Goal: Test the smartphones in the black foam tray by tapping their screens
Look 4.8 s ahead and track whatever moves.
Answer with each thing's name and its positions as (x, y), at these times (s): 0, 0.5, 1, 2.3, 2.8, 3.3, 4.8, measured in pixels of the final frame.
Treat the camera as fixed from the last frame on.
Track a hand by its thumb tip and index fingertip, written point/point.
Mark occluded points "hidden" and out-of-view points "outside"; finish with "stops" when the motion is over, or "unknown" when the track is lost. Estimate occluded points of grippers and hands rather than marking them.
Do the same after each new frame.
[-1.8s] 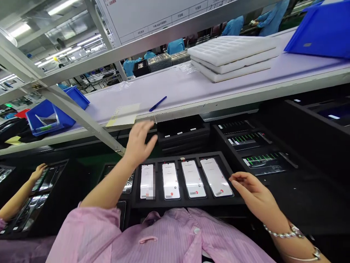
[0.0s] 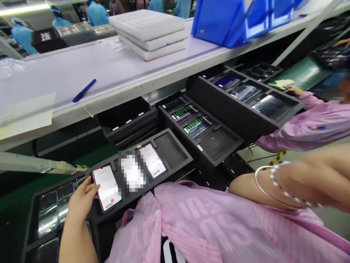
smartphone with red edge: (107, 188) (100, 189) (93, 191) (113, 190) stops
smartphone with blue edge: (132, 173) (132, 173) (132, 173) (132, 173) (115, 181) (91, 191) (137, 177)
smartphone with blue edge: (152, 161) (152, 161) (153, 167) (166, 151) (156, 165) stops

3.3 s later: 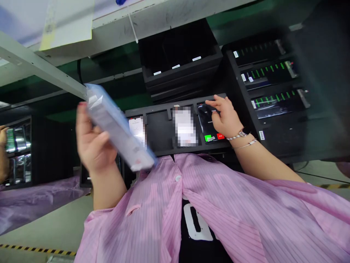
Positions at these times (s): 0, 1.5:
smartphone with blue edge: (120, 129) (161, 132)
left hand: (121, 132)/(106, 108) (146, 152)/(142, 145)
right hand: (212, 115)/(207, 104) (219, 142)/(218, 131)

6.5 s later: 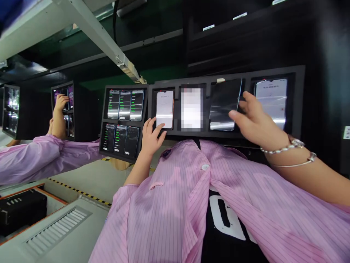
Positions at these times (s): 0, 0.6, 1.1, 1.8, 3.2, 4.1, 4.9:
left hand: (165, 132)/(163, 125) (184, 131)/(185, 124) (185, 131)/(185, 122) (186, 130)/(185, 120) (178, 119)/(175, 108) (187, 132)/(182, 118) (189, 127)/(184, 114)

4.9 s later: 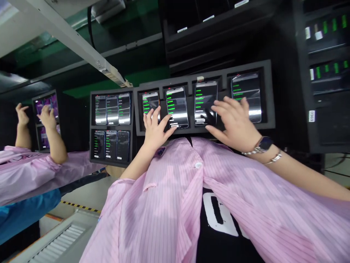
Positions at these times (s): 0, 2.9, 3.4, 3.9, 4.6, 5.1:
left hand: (176, 128)/(170, 116) (150, 120)/(141, 115) (153, 117)/(143, 111) (145, 118)/(137, 110) (145, 126)/(139, 113) (163, 129)/(160, 118)

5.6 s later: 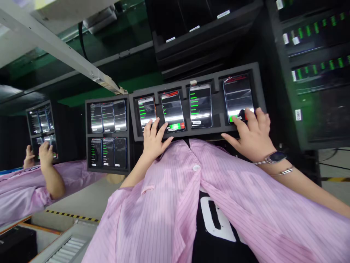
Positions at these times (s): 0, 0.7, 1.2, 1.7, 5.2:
smartphone with blue edge: (173, 111) (173, 111) (173, 111) (173, 111) (157, 106)
left hand: (172, 138)/(166, 124) (171, 131)/(169, 123) (149, 134)/(142, 126) (149, 133)/(142, 124) (151, 99)/(137, 80)
right hand: (223, 134)/(233, 118) (196, 137)/(195, 122) (221, 133)/(228, 116) (231, 115)/(244, 91) (196, 98)/(201, 99)

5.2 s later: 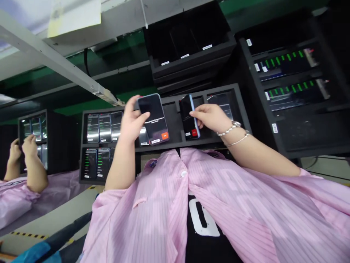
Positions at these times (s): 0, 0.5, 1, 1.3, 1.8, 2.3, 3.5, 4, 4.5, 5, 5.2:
smartphone with blue edge: (154, 119) (168, 124) stops
left hand: (149, 113)/(136, 96) (163, 117)/(160, 104) (147, 142)/(142, 130) (149, 147)/(147, 138) (164, 150)/(161, 140) (153, 150)/(145, 138) (169, 130)/(161, 118) (168, 132)/(162, 123) (145, 136)/(137, 127) (146, 116)/(139, 106) (152, 96)/(150, 96)

